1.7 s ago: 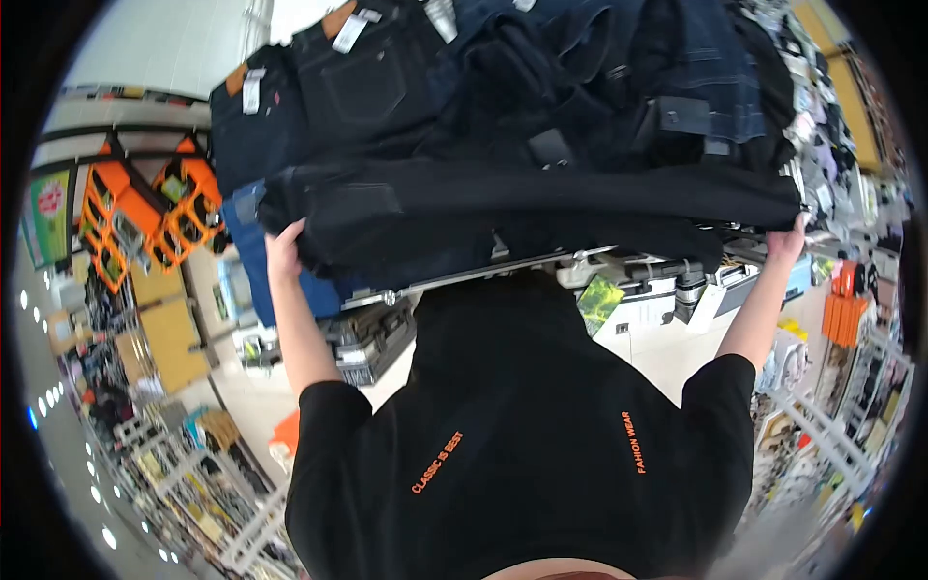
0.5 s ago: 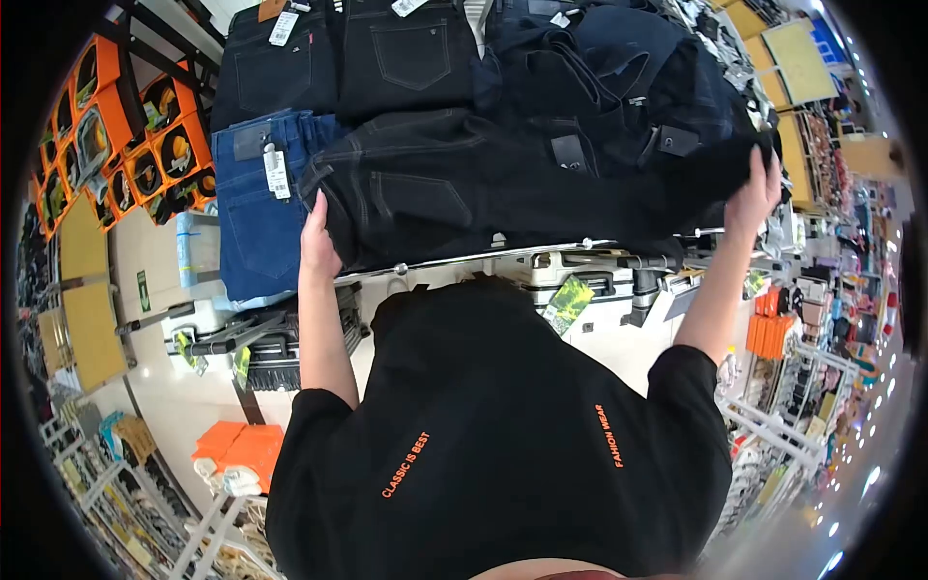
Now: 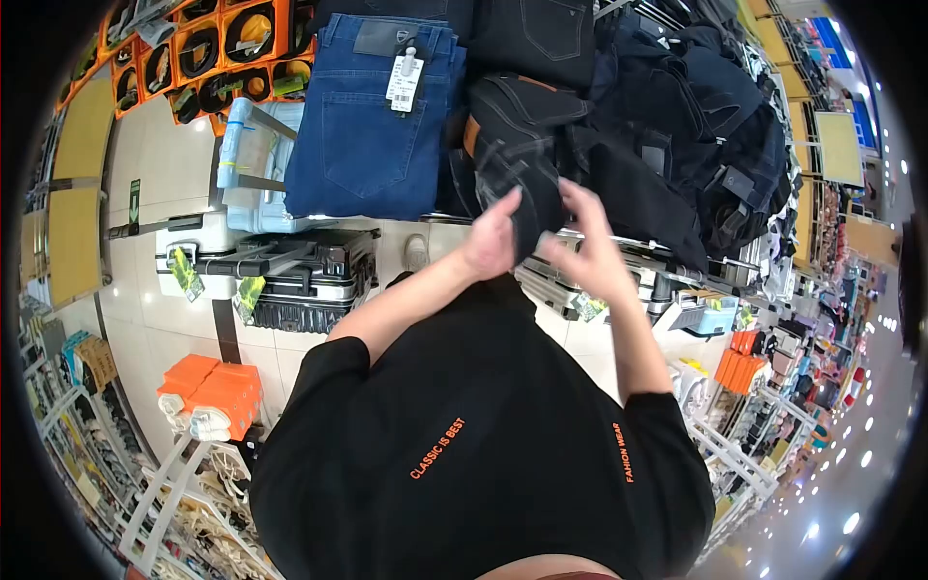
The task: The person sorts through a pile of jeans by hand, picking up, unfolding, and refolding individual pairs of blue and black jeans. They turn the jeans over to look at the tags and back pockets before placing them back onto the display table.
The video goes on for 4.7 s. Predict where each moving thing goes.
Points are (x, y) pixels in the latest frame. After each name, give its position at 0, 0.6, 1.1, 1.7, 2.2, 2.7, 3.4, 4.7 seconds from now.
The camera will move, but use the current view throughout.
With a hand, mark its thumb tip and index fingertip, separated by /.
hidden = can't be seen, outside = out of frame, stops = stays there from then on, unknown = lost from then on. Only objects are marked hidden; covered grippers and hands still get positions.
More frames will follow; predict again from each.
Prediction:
black jeans with brown leather patch: (544, 167) (588, 182) (629, 202) (673, 185) (568, 129) (566, 133) (569, 128) (590, 158)
left hand: (522, 193)/(558, 193) (573, 246)/(570, 239) (484, 166)/(475, 152) (481, 101)/(491, 104) (407, 101)/(424, 93) (447, 132)/(406, 110) (455, 93)/(453, 91) (295, 95)/(340, 57)
right hand: (541, 245)/(567, 182) (606, 245)/(613, 236) (694, 302)/(705, 287) (774, 170)/(784, 156) (659, 11)/outside (585, 64)/(573, 53) (544, 14)/outside (628, 188)/(639, 182)

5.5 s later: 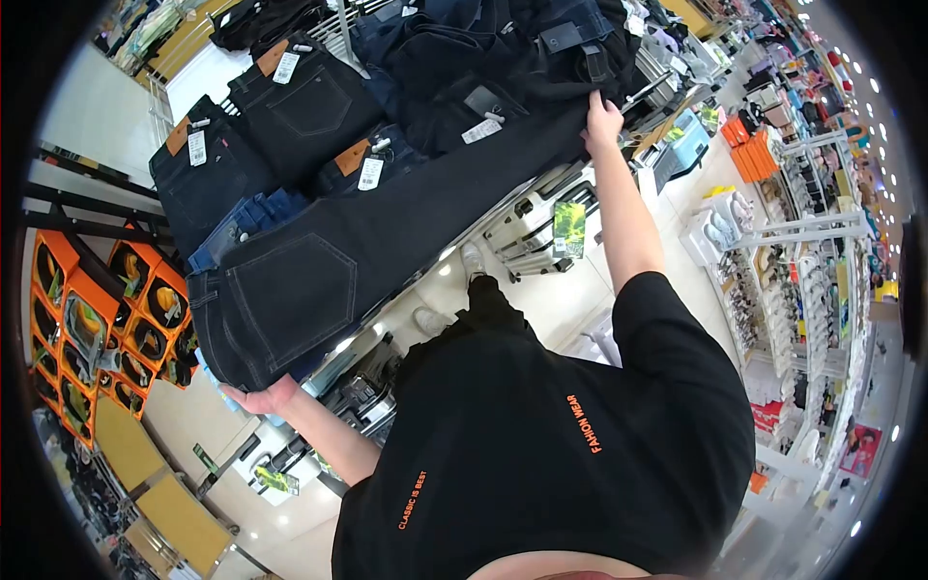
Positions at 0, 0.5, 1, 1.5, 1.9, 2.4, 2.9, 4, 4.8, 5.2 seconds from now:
black jeans with brown leather patch: (406, 217) (365, 257) (364, 255) (396, 191) (402, 200) (404, 212) (461, 158) (468, 104) (474, 105) (391, 222)
left hand: (219, 385)/(218, 351) (235, 397)/(227, 365) (234, 344)/(235, 334) (214, 375)/(208, 361) (221, 389)/(215, 376) (227, 374)/(224, 377) (460, 193)/(449, 164) (125, 304)/(117, 274) (394, 47)/(378, 39) (544, 165)/(543, 128)
right hand: (590, 97)/(591, 100) (554, 138)/(546, 156) (566, 127)/(560, 127) (610, 91)/(591, 77) (570, 90)/(571, 85) (601, 101)/(604, 96) (574, 81)/(579, 75) (578, 72)/(581, 80) (522, 105)/(511, 84) (556, 106)/(540, 102)

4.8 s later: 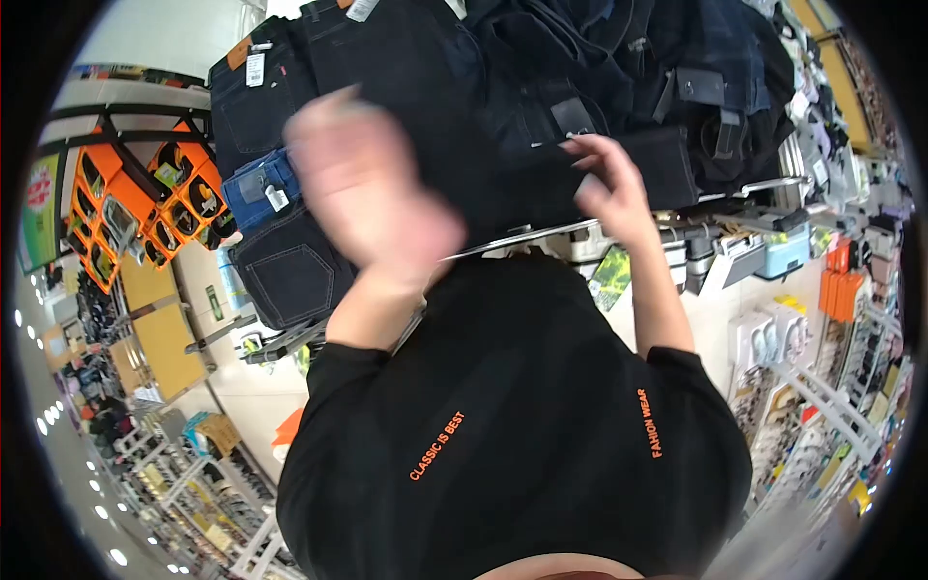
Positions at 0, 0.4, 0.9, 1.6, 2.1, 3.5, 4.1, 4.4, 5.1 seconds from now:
black jeans with brown leather patch: (478, 196) (413, 217) (420, 225) (455, 214) (520, 223) (496, 195) (415, 207) (417, 206) (458, 207)
left hand: (337, 140)/(339, 102) (551, 281)/(575, 237) (345, 260)/(339, 240) (418, 216)/(406, 190) (386, 200)/(383, 202) (415, 167)/(391, 155) (543, 243)/(539, 197) (528, 230)/(508, 190) (338, 223)/(332, 211)
right hand: (579, 182)/(583, 144) (638, 182)/(626, 164) (692, 175)/(677, 168) (684, 197)/(698, 197) (752, 197)/(755, 204) (678, 125)/(696, 124) (675, 137)/(675, 128) (682, 133)/(680, 125) (689, 141)/(684, 134)

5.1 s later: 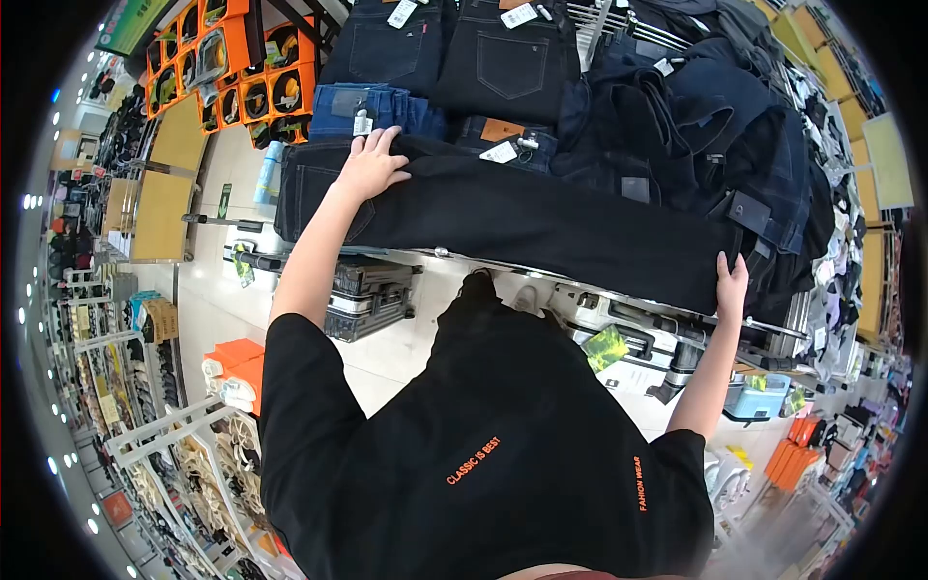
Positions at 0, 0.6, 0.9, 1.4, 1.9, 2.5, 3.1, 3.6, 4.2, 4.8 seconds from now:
black jeans with brown leather patch: (515, 215) (537, 219) (536, 216) (514, 216) (423, 189) (375, 189) (351, 180) (351, 188) (341, 189) (356, 187)
left hand: (406, 173)/(405, 161) (411, 144)/(410, 139) (434, 164)/(430, 145) (530, 293)/(538, 275) (470, 215)/(502, 201) (424, 214)/(403, 180) (353, 207)/(343, 179) (283, 174)/(288, 179) (267, 150)/(277, 156) (274, 163)/(282, 163)
right hand: (722, 253)/(720, 247) (731, 254)/(733, 249) (722, 255)/(717, 256) (722, 252)/(719, 242) (508, 217)/(515, 199) (430, 196)/(433, 167) (403, 184)/(417, 134) (393, 168)/(425, 147) (395, 136)/(416, 150) (421, 120)/(428, 138)

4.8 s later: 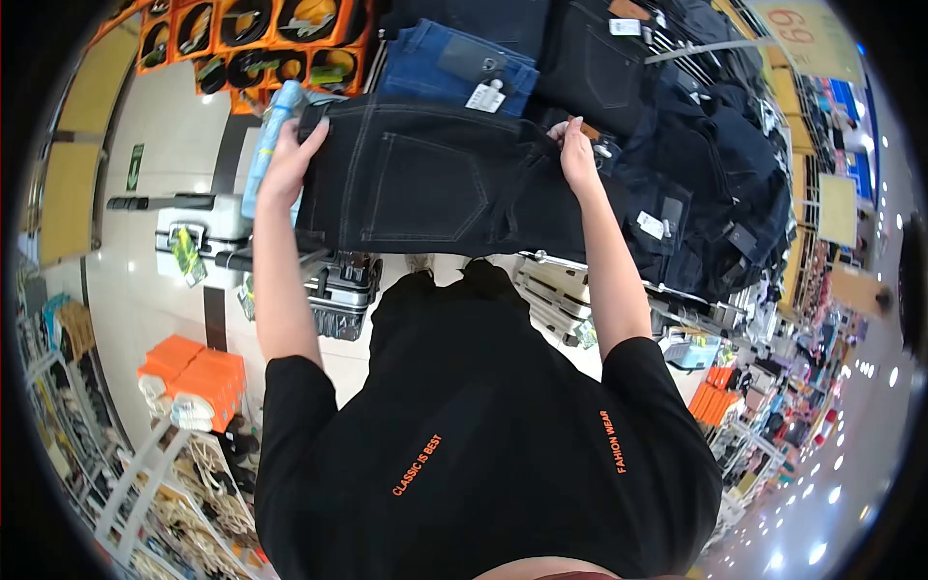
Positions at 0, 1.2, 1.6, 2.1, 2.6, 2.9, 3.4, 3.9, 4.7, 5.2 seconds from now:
black jeans with brown leather patch: (464, 177) (532, 194) (667, 224) (697, 228) (663, 215) (643, 187) (668, 205) (674, 236) (669, 225) (611, 189)
left hand: (323, 119)/(313, 117) (315, 138)/(302, 116) (464, 97)/(447, 78) (603, 167)/(603, 163) (614, 173)/(613, 169) (622, 169)/(617, 173) (656, 231)/(659, 194) (659, 255)/(674, 205) (671, 208)/(672, 180) (595, 120)/(604, 122)
right hand: (563, 119)/(551, 136) (628, 220)/(619, 217) (741, 260)/(736, 252) (762, 246)/(753, 239) (710, 213)/(705, 207) (636, 201)/(653, 184) (639, 237)/(666, 202) (667, 251)/(673, 240) (695, 225)/(699, 183) (619, 259)/(638, 226)

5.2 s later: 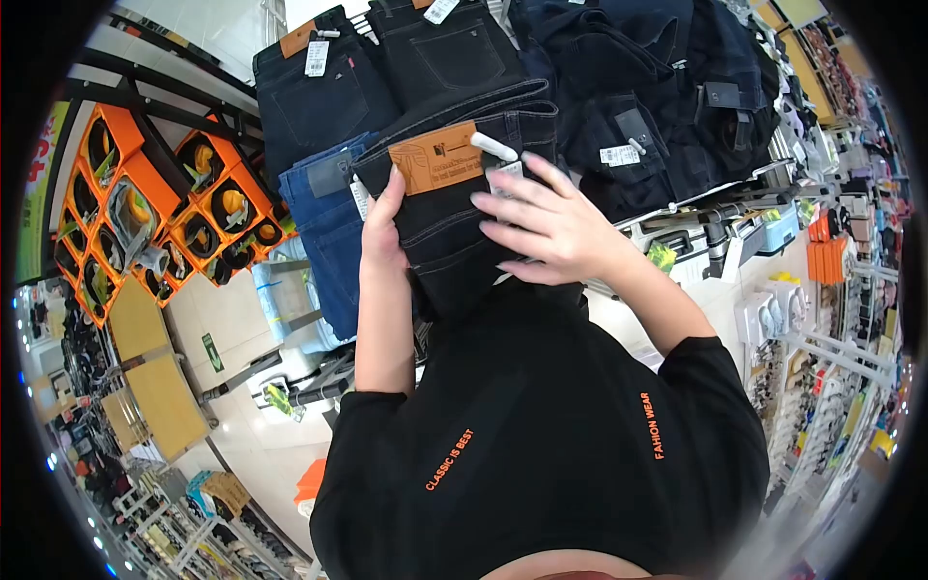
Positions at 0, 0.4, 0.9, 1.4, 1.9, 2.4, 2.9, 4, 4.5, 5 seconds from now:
black jeans with brown leather patch: (457, 210) (484, 220) (480, 225) (491, 165) (477, 65) (470, 107) (473, 105) (337, 152) (458, 33) (448, 46)
folded black jeans with stitched pocket: (450, 51) (450, 51) (450, 51) (450, 51) (450, 51) (450, 51) (442, 51) (607, 159) (563, 158) (551, 148)
left hand: (396, 171)/(422, 150) (386, 174)/(432, 157) (378, 179)/(429, 162) (417, 170)/(409, 156) (438, 79)/(404, 75) (434, 118)/(416, 114) (449, 122)/(426, 114) (275, 163)/(243, 159) outside/(384, 8) (420, 16)/(369, 31)
right hand: (518, 261)/(496, 228) (543, 161)/(563, 123) (538, 147)/(558, 135) (555, 134)/(548, 114) (520, 39)/(511, 40) outside (446, 3)/outside (662, 95)/(631, 70) (623, 82)/(598, 62) (601, 66)/(576, 44)

